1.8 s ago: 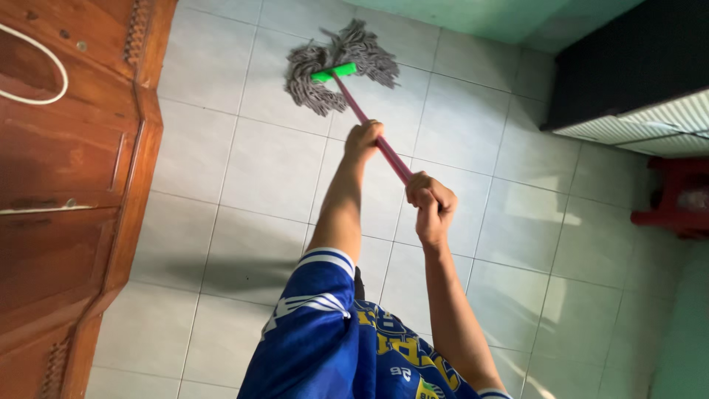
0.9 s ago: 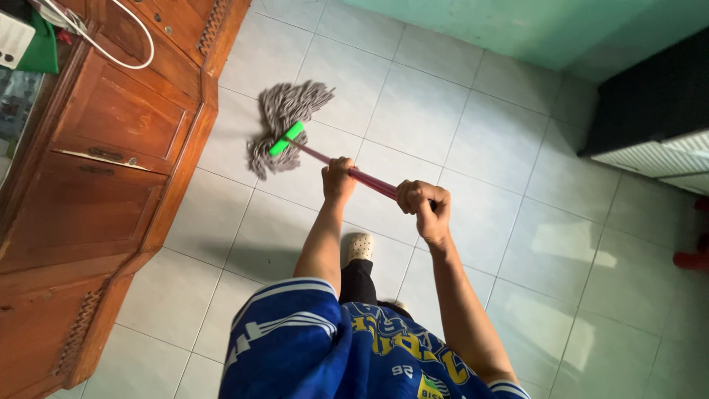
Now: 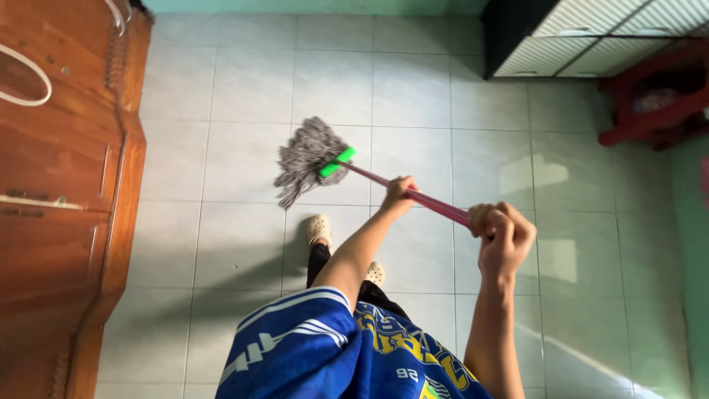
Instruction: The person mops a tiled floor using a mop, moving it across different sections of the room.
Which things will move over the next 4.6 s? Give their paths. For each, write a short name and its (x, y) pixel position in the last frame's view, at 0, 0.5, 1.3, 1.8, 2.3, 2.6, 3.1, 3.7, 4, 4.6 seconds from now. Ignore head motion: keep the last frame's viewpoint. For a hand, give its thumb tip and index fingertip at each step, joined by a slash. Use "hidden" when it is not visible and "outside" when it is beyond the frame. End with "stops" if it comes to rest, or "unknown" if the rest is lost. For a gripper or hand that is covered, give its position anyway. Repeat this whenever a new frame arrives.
string mop with pink handle: (340, 164) (376, 161) (207, 159) (114, 202) (167, 185) (244, 165) (391, 191) (383, 217) (352, 207) (212, 201)
left hand: (421, 189)/(414, 190) (442, 197)/(438, 193) (284, 160)/(278, 163) (211, 185)/(207, 187) (261, 180)/(261, 182) (327, 185)/(325, 186) (428, 246)/(431, 239) (436, 267)/(435, 260) (415, 235)/(411, 231) (298, 203)/(292, 205)
right hand: (493, 213)/(492, 233) (524, 213)/(520, 226) (290, 140)/(292, 154) (204, 157)/(211, 174) (275, 169)/(280, 190) (356, 200)/(355, 221) (475, 309)/(459, 328) (523, 339)/(508, 350) (490, 272)/(479, 286) (329, 207)/(326, 229)

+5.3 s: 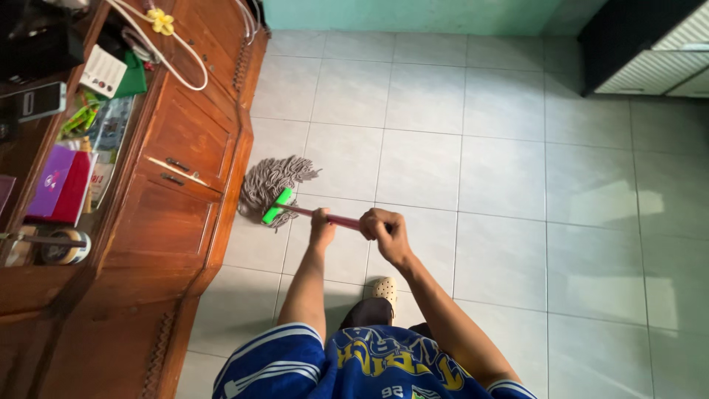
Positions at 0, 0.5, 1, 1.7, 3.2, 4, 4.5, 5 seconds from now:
string mop with pink handle: (281, 206) (387, 186) (534, 214) (586, 268) (286, 209) (334, 202) (448, 197) (544, 211)
left hand: (336, 213)/(333, 205) (431, 209)/(436, 198) (540, 267)/(551, 266) (580, 318)/(581, 315) (343, 215)/(340, 217) (403, 212)/(401, 209) (502, 224)/(503, 220) (569, 264)/(575, 259)
right hand: (374, 220)/(375, 235) (502, 236)/(501, 256) (644, 344)/(626, 360) outside (379, 229)/(374, 244) (469, 215)/(473, 235) (621, 244)/(623, 268) outside/(705, 331)

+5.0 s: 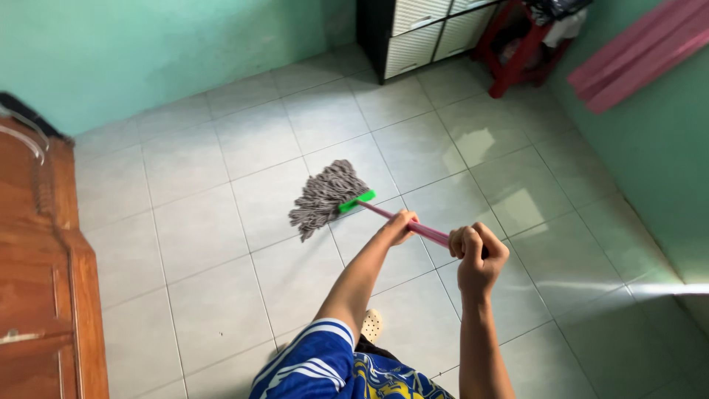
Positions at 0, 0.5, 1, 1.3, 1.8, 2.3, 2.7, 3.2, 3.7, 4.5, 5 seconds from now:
string mop with pink handle: (358, 202) (351, 220) (276, 242) (211, 269) (111, 319) (124, 306) (203, 246) (324, 195) (434, 203) (339, 239) (242, 243)
left hand: (416, 229)/(417, 222) (415, 239)/(410, 236) (343, 240)/(336, 241) (291, 254)/(284, 256) (205, 300)/(200, 301) (207, 293)/(191, 282) (274, 249)/(260, 236) (374, 227)/(368, 210) (449, 251)/(454, 245) (382, 259)/(380, 260) (310, 247)/(308, 247)
right hand: (469, 228)/(467, 252) (480, 241)/(479, 256) (374, 237)/(379, 252) (308, 245)/(313, 263) (210, 300)/(217, 315) (212, 295)/(222, 311) (294, 247)/(299, 266) (421, 232)/(418, 255) (488, 281)/(483, 299) (378, 283)/(375, 300) (308, 267)/(310, 280)

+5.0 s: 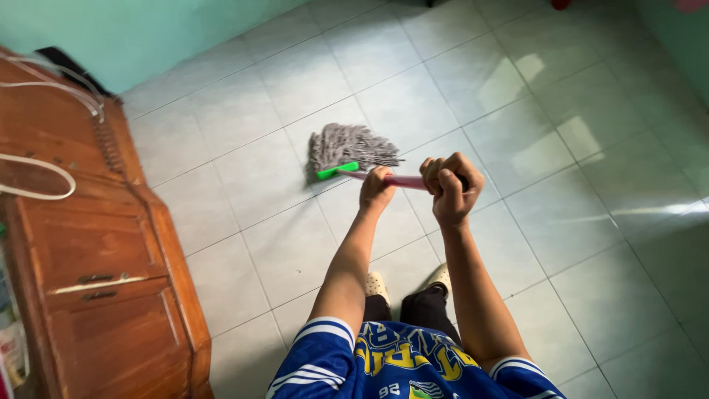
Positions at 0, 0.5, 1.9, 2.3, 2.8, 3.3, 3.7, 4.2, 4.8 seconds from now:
string mop with pink handle: (345, 172) (241, 230) (465, 180) (523, 222) (467, 230) (398, 233) (303, 236) (213, 235) (274, 261)
left hand: (393, 178)/(391, 178) (302, 215)/(299, 217) (487, 225)/(495, 214) (539, 277)/(539, 270) (507, 271)/(499, 268) (440, 248)/(431, 249) (371, 239)/(364, 240) (280, 242)/(275, 235) (349, 264)/(348, 253)
right hand: (445, 170)/(448, 184) (339, 201)/(343, 213) (583, 289)/(571, 303) (676, 362)/(661, 376) (645, 359)/(641, 372) (509, 310)/(504, 321) (411, 286)/(411, 301) (271, 282)/(276, 294) (375, 325)/(371, 342)

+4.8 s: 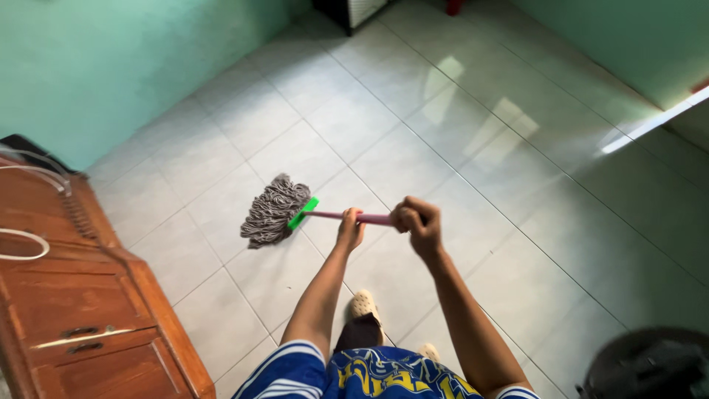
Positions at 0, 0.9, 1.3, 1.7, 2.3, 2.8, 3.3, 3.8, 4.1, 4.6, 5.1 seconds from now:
string mop with pink handle: (306, 213) (460, 214) (455, 125) (459, 84) (445, 163) (438, 246) (478, 131) (492, 80) (480, 106) (443, 224) (458, 174)
left hand: (365, 217)/(363, 208) (483, 267)/(486, 261) (445, 199)/(449, 185) (437, 162)/(438, 149) (434, 221)/(436, 208) (424, 267)/(427, 253) (421, 211)/(422, 201) (422, 188)/(422, 180) (425, 205)/(425, 197) (429, 266)/(430, 256) (437, 242)/(436, 234)
right hand: (405, 211)/(406, 224) (537, 309)/(536, 318) (477, 211)/(475, 216) (486, 120)/(481, 132) (485, 220)/(473, 231) (445, 365)/(443, 375) (471, 199)/(468, 204) (491, 147)/(497, 139) (496, 198)/(501, 189) (502, 312)/(502, 306) (515, 246)/(513, 242)

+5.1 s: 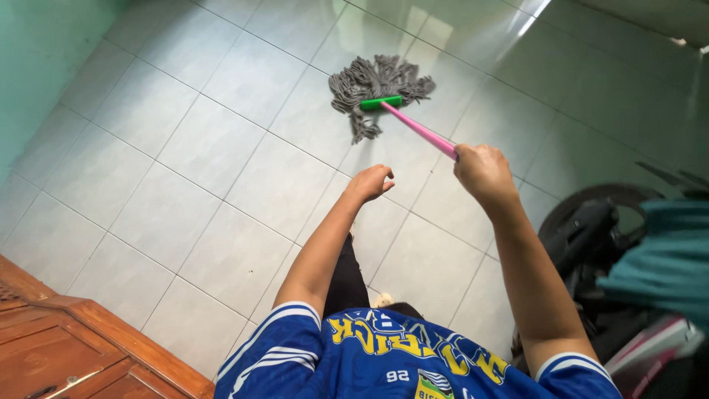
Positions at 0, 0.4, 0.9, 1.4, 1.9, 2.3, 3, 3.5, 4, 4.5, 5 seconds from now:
string mop with pink handle: (388, 107) (389, 9) outside (374, 18) (362, 158) (359, 124) (353, 4) (348, 70) (360, 184) (331, 72) (311, 30)
left hand: (392, 184)/(389, 177) (372, 117)/(369, 112) (360, 69)/(357, 65) (364, 127)/(361, 121) (396, 205)/(393, 197) (385, 190)/(381, 185) (333, 130)/(329, 127) (347, 176)/(343, 169) (374, 231)/(369, 224) (356, 183)/(351, 179) (325, 158)/(320, 156)
right hand: (463, 163)/(461, 160) (453, 74)/(451, 75) (415, 24)/(415, 27) (436, 87)/(432, 86) (467, 205)/(456, 194) (462, 160)/(447, 151) (384, 76)/(387, 86) (403, 140)/(405, 144) (473, 233)/(459, 223) (392, 132)/(395, 142) (361, 100)/(361, 102)

